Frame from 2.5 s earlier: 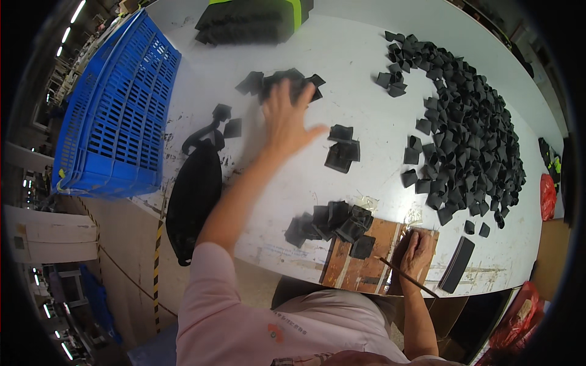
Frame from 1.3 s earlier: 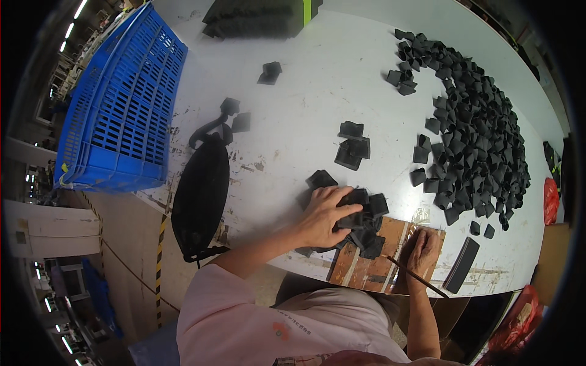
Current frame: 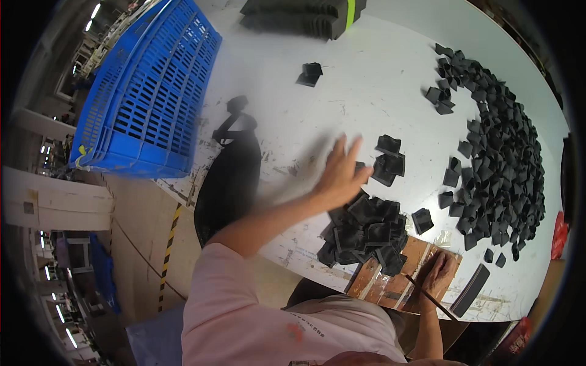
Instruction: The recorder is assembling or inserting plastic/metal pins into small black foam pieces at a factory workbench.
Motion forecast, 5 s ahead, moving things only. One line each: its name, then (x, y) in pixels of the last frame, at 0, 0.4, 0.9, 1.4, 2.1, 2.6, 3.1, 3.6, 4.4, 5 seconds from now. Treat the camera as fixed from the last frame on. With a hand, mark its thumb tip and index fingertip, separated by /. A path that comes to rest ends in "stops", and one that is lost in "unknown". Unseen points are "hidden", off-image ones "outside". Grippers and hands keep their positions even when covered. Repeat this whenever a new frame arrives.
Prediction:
bunch of flat black foam pieces: (362, 221) (362, 221) (362, 221) (362, 221) (362, 221) (375, 219) (388, 241) stops
black foam sleeve: (237, 103) (237, 103) (217, 91) hidden hidden hidden hidden hidden hidden hidden
pair of black foam pieces: (309, 74) (309, 74) (309, 74) (326, 72) hidden hidden hidden hidden hidden hidden
heap of black foam sleeves: (499, 160) (499, 160) (499, 160) (499, 160) (499, 160) (499, 160) (494, 171) (512, 126) (523, 147) (520, 159)
left hand: (357, 158)/(346, 130) (220, 124)/(211, 119) (214, 95)/(210, 98) (317, 86)/(320, 78) (377, 150)/(386, 145) (368, 242)/(388, 216) (460, 206)/(468, 158) (518, 103)/(510, 94) (510, 134)/(499, 116) (417, 210)/(422, 181)
right hand: (444, 256)/(443, 256) (446, 255)/(444, 256) (442, 256)/(441, 256) (443, 261)/(441, 260) (436, 252)/(438, 253) (429, 224)/(442, 208) (473, 229)/(507, 207) (536, 135)/(536, 133) (499, 157)/(505, 149) (470, 298)/(472, 291)

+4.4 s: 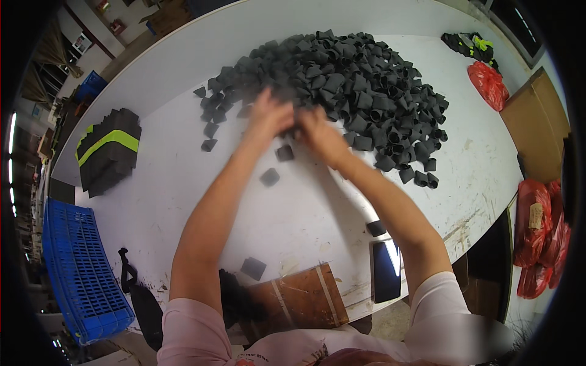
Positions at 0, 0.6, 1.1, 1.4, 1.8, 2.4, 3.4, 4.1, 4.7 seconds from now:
black foam sleeve: (254, 268) (255, 266) (239, 264) (262, 302) (295, 346) (311, 292) (319, 324) outside outside
black foam sleeve: hidden (265, 173) (265, 173) (265, 173) (265, 173) (266, 168) (227, 354) (243, 351) (257, 345)
heap of black foam sleeves: (334, 84) (337, 103) stops
left hand: (289, 103)/(276, 93) (260, 252)/(246, 226) (236, 232)/(230, 235) (237, 317)/(237, 321) (274, 326)/(273, 327) (267, 163)/(258, 159) (223, 342)/(220, 333) (238, 342)/(238, 334) (252, 337)/(257, 335)
right hand: (301, 133)/(302, 118) (363, 297)/(364, 287) (331, 333)/(331, 329) (290, 346)/(290, 341) (295, 334)/(296, 330) (311, 284)/(314, 269) (324, 300)/(316, 298) (262, 361)/(261, 335) (264, 340)/(271, 343)

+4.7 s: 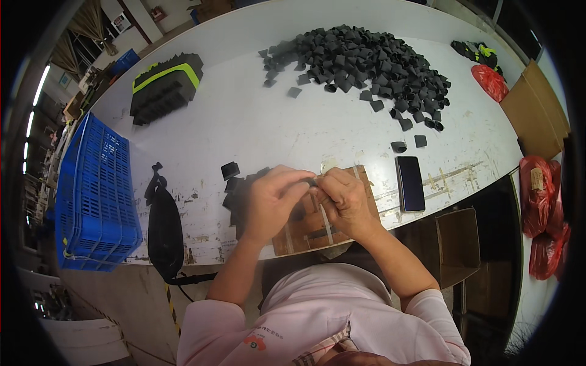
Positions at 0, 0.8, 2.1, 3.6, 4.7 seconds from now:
black foam sleeve: (348, 186) (351, 194) (336, 214) (306, 187) (315, 193)
left hand: (302, 187)/(310, 177) (310, 225)/(309, 215) (334, 215)/(331, 216) (283, 194)/(281, 175) (309, 191)/(309, 182)
right hand: (313, 191)/(321, 191) (359, 178)/(344, 172) (342, 226)/(351, 225) (307, 171)/(310, 185) (316, 193)/(317, 175)

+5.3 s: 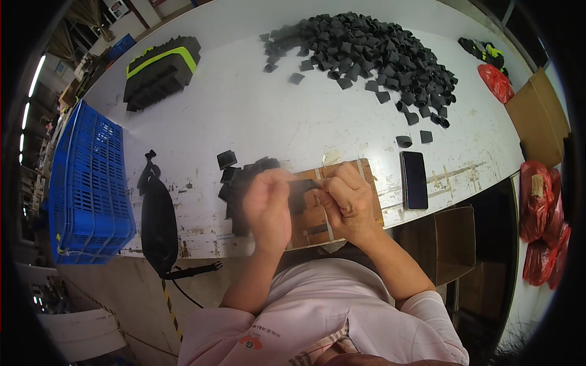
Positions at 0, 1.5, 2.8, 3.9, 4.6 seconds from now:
black foam sleeve: (303, 188) (351, 100) stops
black foam sleeve: (226, 159) (219, 162) (327, 212) (309, 192) (306, 186)
left hand: (284, 185)/(285, 178) (213, 160)/(204, 162) (328, 219)/(328, 218) (295, 188)/(302, 176) (284, 176)/(288, 171)
right hand: (316, 191)/(325, 191) (319, 233)/(320, 237) (332, 222)/(340, 209) (320, 175)/(322, 193) (313, 200)/(325, 178)

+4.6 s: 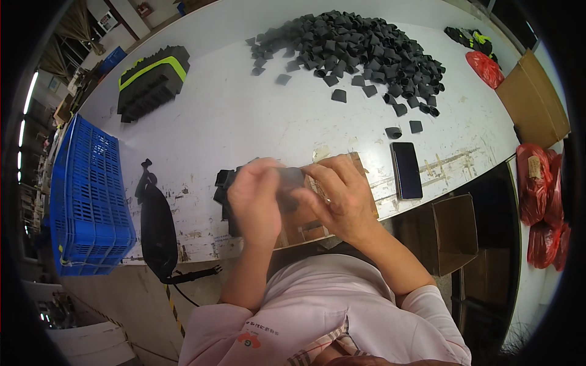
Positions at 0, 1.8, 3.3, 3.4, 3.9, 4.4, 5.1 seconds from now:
black foam sleeve: (290, 178) (317, 161) (333, 204) (329, 201) (352, 159) (342, 111) (342, 111)
black foam sleeve: hidden (279, 201) (279, 201) (279, 201) (286, 199) (311, 208) (326, 223)
left hand: (271, 172)/(275, 167) (292, 197)/(281, 175) (335, 216)/(333, 215) (332, 206)/(329, 210) (297, 219)/(292, 216) (305, 224)/(307, 221) (319, 221)/(323, 221)
right hand: (300, 194)/(310, 171) (335, 164)/(324, 182) (336, 194)/(332, 198) (334, 195)/(329, 200) (363, 147)/(352, 151) (314, 211)/(310, 212) (327, 213)/(323, 200)

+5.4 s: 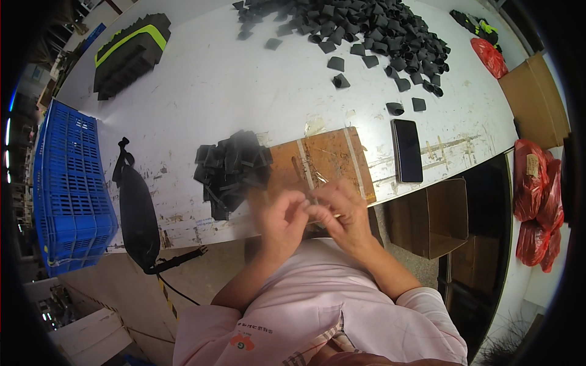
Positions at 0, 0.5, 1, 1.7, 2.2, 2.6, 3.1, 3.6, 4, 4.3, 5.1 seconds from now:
black foam sleeve: (311, 201) (315, 195) (288, 167) (305, 164) (303, 165) (312, 166) (284, 165) (285, 154) hidden hidden hidden
black foam sleeve: hidden hidden hidden hidden hidden hidden hidden hidden hidden (297, 196) (312, 198)
left hand: (303, 202)/(302, 199) (305, 200)/(303, 186) (265, 167)/(274, 142) (276, 157)/(280, 151) (286, 155)/(290, 153) (289, 157)/(295, 154) (252, 161)/(262, 158) (270, 159)/(268, 157) (265, 193)/(264, 180) (293, 211)/(298, 208) (297, 196)/(299, 193)
right hand: (318, 204)/(320, 188) (322, 189)/(322, 189) (298, 139)/(302, 161) (295, 174)/(305, 154) (300, 181)/(306, 162) (299, 173)/(306, 160) (301, 173)/(305, 165) (302, 161)/(309, 157) (318, 182)/(312, 196) (305, 188)/(303, 197) (321, 188)/(315, 181)

